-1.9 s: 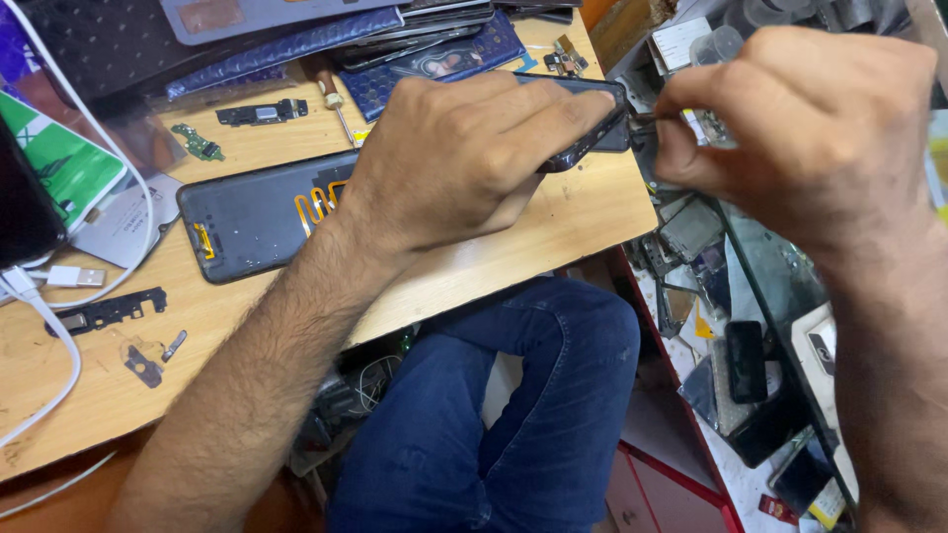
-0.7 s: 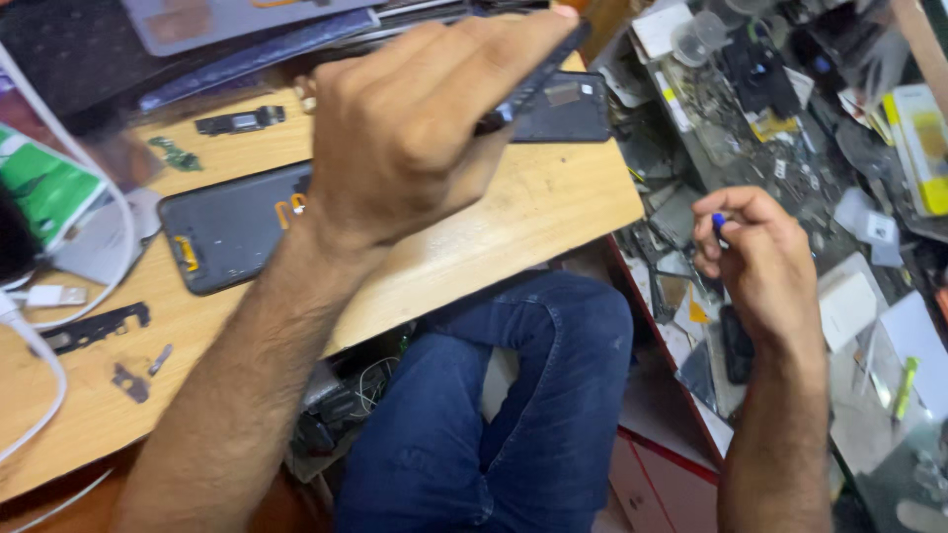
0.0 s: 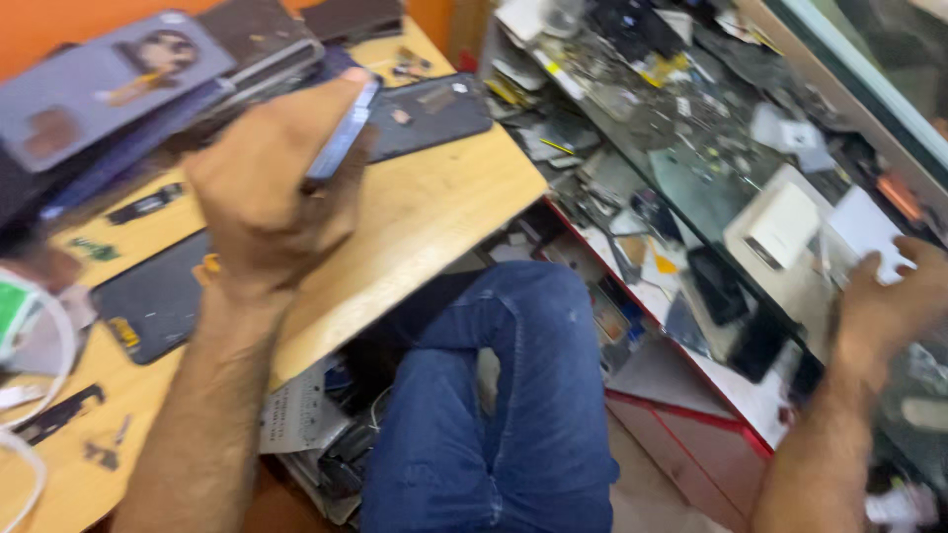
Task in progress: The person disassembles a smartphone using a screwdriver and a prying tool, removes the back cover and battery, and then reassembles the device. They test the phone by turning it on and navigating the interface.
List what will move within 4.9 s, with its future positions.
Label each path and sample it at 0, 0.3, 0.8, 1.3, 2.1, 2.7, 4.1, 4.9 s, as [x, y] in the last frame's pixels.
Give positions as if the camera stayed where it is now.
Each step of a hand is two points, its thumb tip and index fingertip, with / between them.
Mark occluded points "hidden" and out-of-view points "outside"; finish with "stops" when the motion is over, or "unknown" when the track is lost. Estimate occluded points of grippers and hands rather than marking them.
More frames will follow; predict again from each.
smartphone with exposed battery: [341, 133] [369, 145] [418, 117] [443, 112] [471, 160] [478, 165] [440, 136] [434, 58]
black plastic phone midframe: [341, 133] [369, 145] [418, 117] [443, 112] [472, 166] [480, 173] [444, 155] [434, 58]
left hand: [358, 121]/[355, 92] [379, 132]/[390, 96] [460, 226]/[463, 160] [365, 121]/[311, 85] [395, 161]/[357, 114] [401, 167]/[373, 128] [422, 186]/[391, 144] [413, 12]/[376, 10]
right hand: [871, 257]/[888, 238] [563, 243]/[577, 206] [504, 165]/[500, 110] [494, 135]/[526, 107] [506, 180]/[539, 172] [505, 179]/[542, 175] [437, 146]/[491, 124] [414, 58]/[455, 14]

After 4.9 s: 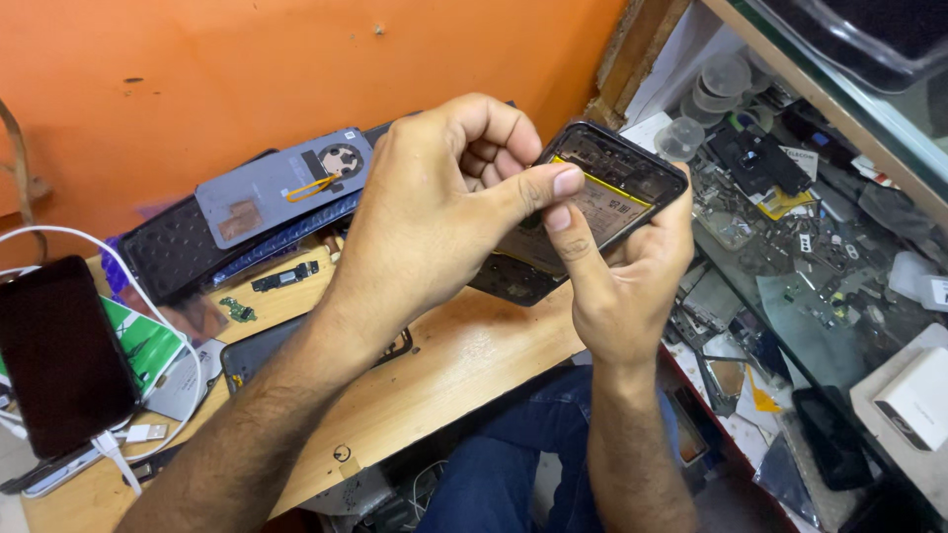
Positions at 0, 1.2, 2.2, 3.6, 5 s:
smartphone with exposed battery: [578, 212] [559, 286] [533, 312] [552, 321] [525, 336]
black plastic phone midframe: [578, 212] [559, 286] [533, 312] [552, 321] [525, 336]
left hand: [570, 179]/[534, 170] [543, 251]/[510, 197] [541, 273]/[505, 225] [560, 383]/[567, 287] [500, 347]/[523, 285]
right hand: [556, 206]/[601, 173] [531, 267]/[573, 243] [509, 295]/[538, 253] [602, 326]/[619, 283] [784, 372]/[844, 343]

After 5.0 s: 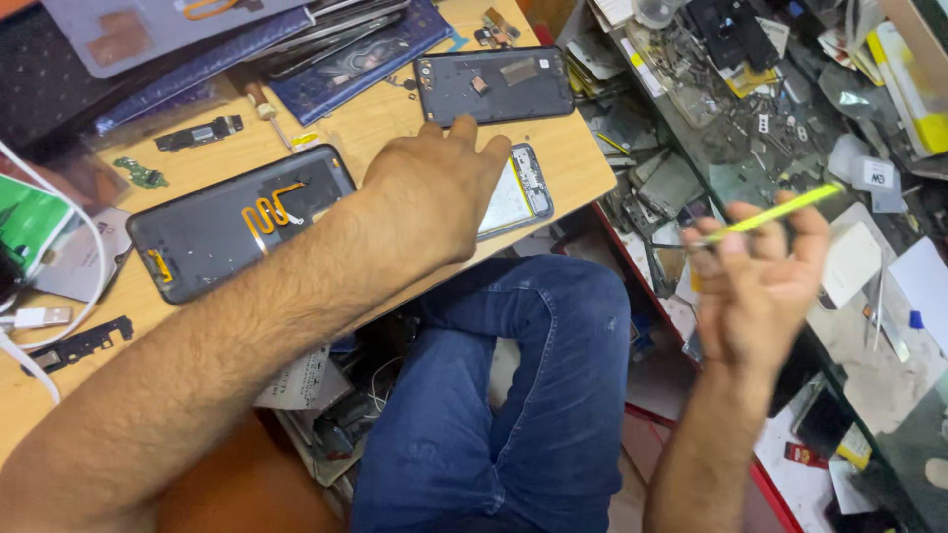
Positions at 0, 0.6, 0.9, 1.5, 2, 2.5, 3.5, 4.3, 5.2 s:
smartphone with exposed battery: [486, 200] [471, 195] [471, 195] [471, 195] [471, 195] [471, 195] [471, 195] [454, 199] [531, 121]
black plastic phone midframe: [486, 200] [471, 195] [471, 195] [471, 195] [471, 195] [471, 195] [471, 195] [454, 199] [531, 121]
yellow-green precision screwdriver: [770, 215] [574, 137] [548, 153] [567, 131] [558, 135] [572, 131] [699, 129] outside outside
left hand: [457, 221]/[482, 151] [471, 231]/[488, 165] [473, 215]/[485, 161] [469, 234]/[475, 159] [468, 238]/[481, 158] [473, 248]/[477, 153] [480, 87]/[465, 76] [485, 224]/[504, 137] [530, 87]/outside
right hand: [732, 237]/[788, 208] [551, 182]/[635, 126] [540, 191]/[602, 145] [570, 136]/[592, 112] [564, 148]/[589, 120] [561, 161]/[602, 123] [653, 157]/[730, 131] [911, 359]/[920, 343] [513, 132]/[527, 71]

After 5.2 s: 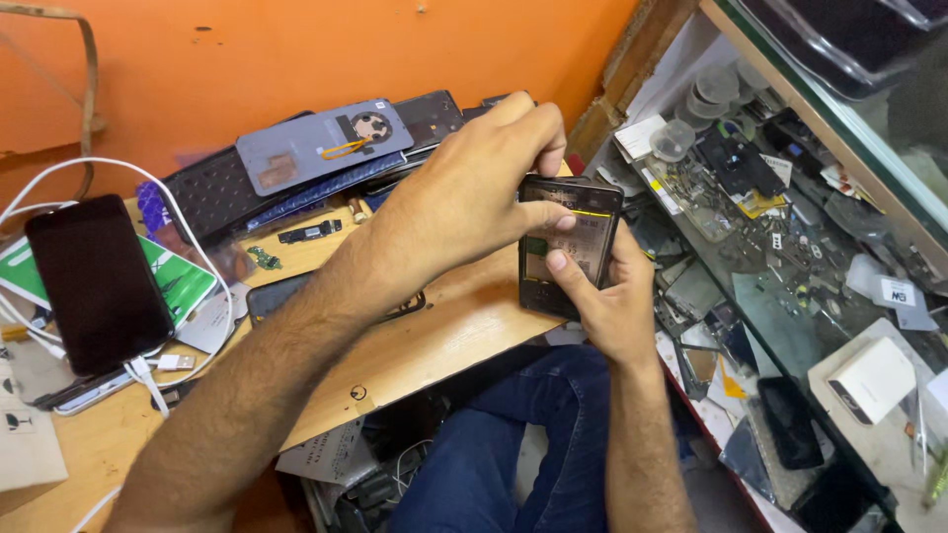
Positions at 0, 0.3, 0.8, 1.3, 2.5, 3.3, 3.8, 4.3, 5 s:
smartphone with exposed battery: [566, 249] [563, 241] [557, 247] [546, 247] [588, 201] [604, 228] [595, 233] [586, 241] [558, 289]
black plastic phone midframe: [566, 249] [563, 241] [557, 247] [546, 247] [588, 201] [604, 228] [595, 233] [586, 241] [558, 289]
left hand: [566, 223]/[536, 164] [570, 226]/[533, 172] [573, 215]/[549, 183] [544, 205]/[543, 158] [563, 189]/[531, 184] [598, 221]/[547, 199] [590, 223]/[548, 199] [605, 226]/[566, 161] [563, 263]/[540, 204]
right hand: [552, 250]/[565, 206] [549, 245]/[565, 201] [536, 250]/[551, 211] [523, 257]/[528, 217] [572, 195]/[615, 161] [571, 227]/[613, 205] [567, 231]/[610, 202] [560, 239]/[593, 207] [590, 241]/[526, 225]

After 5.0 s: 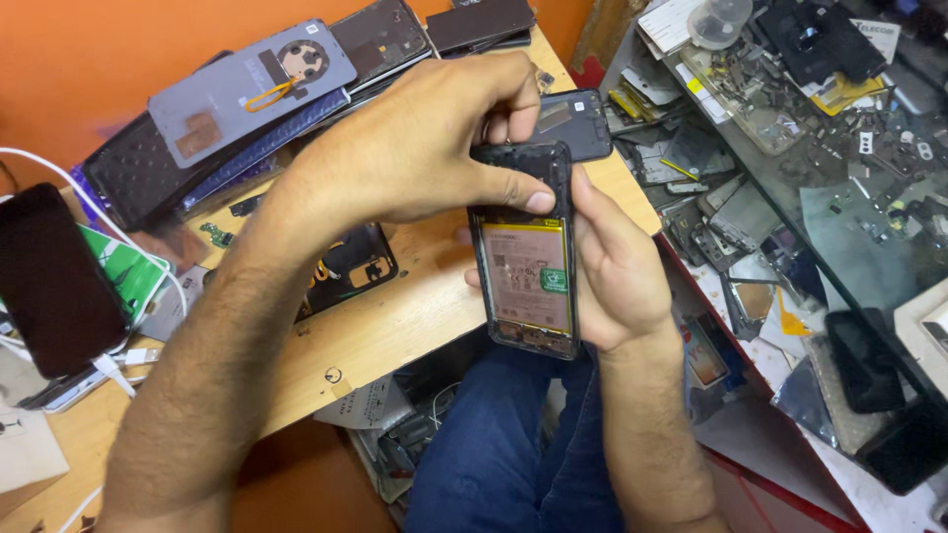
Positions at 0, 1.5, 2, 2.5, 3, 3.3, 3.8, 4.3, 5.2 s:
smartphone with exposed battery: [526, 252] [585, 164] [586, 165] [586, 163] [613, 204] [630, 220] [647, 202] [629, 209] [532, 235]
black plastic phone midframe: [526, 252] [579, 166] [581, 167] [574, 156] [603, 194] [610, 153] [525, 120] [537, 117] [508, 129]
left hand: [548, 207]/[510, 131] [581, 200]/[551, 173] [580, 196]/[543, 175] [560, 188]/[565, 135] [603, 261]/[585, 144] [609, 225]/[570, 129] [509, 184]/[483, 87] [552, 149]/[534, 103] [531, 239]/[539, 197]
right hand: [587, 172]/[504, 159] [575, 190]/[648, 119] [554, 204]/[647, 128] [587, 186]/[656, 108] [699, 189]/[657, 124] [721, 202]/[659, 136] [764, 197]/[702, 116] [753, 197]/[680, 119] [642, 169]/[571, 128]

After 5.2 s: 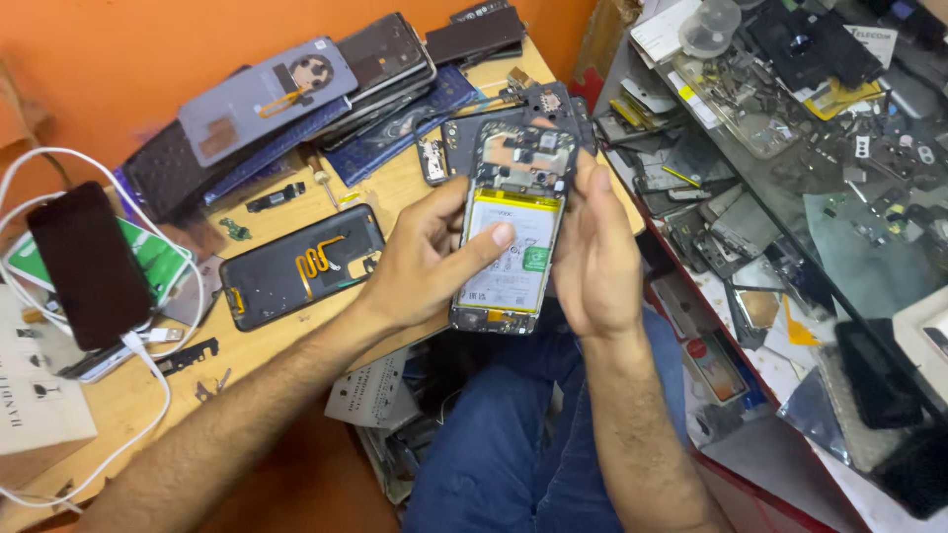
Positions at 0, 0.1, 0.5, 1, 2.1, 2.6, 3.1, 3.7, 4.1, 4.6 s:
smartphone with exposed battery: [512, 230] [494, 234] [503, 231] [512, 236] [527, 252] [524, 247] [532, 265] [502, 236] [467, 200] [461, 201]
left hand: [509, 233]/[521, 195] [492, 238]/[500, 193] [498, 251]/[504, 208] [508, 259]/[509, 218] [520, 282]/[513, 254] [513, 273]/[513, 244] [524, 293]/[512, 271] [493, 244]/[507, 212] [467, 218]/[466, 174] [469, 219]/[462, 173]
right hand: [611, 167]/[550, 131] [568, 184]/[560, 136] [547, 215]/[559, 193] [547, 217]/[554, 194] [559, 236]/[573, 222] [559, 230]/[580, 206] [576, 204]/[586, 192] [574, 197]/[589, 172] [547, 265]/[550, 246] [539, 263]/[550, 252]

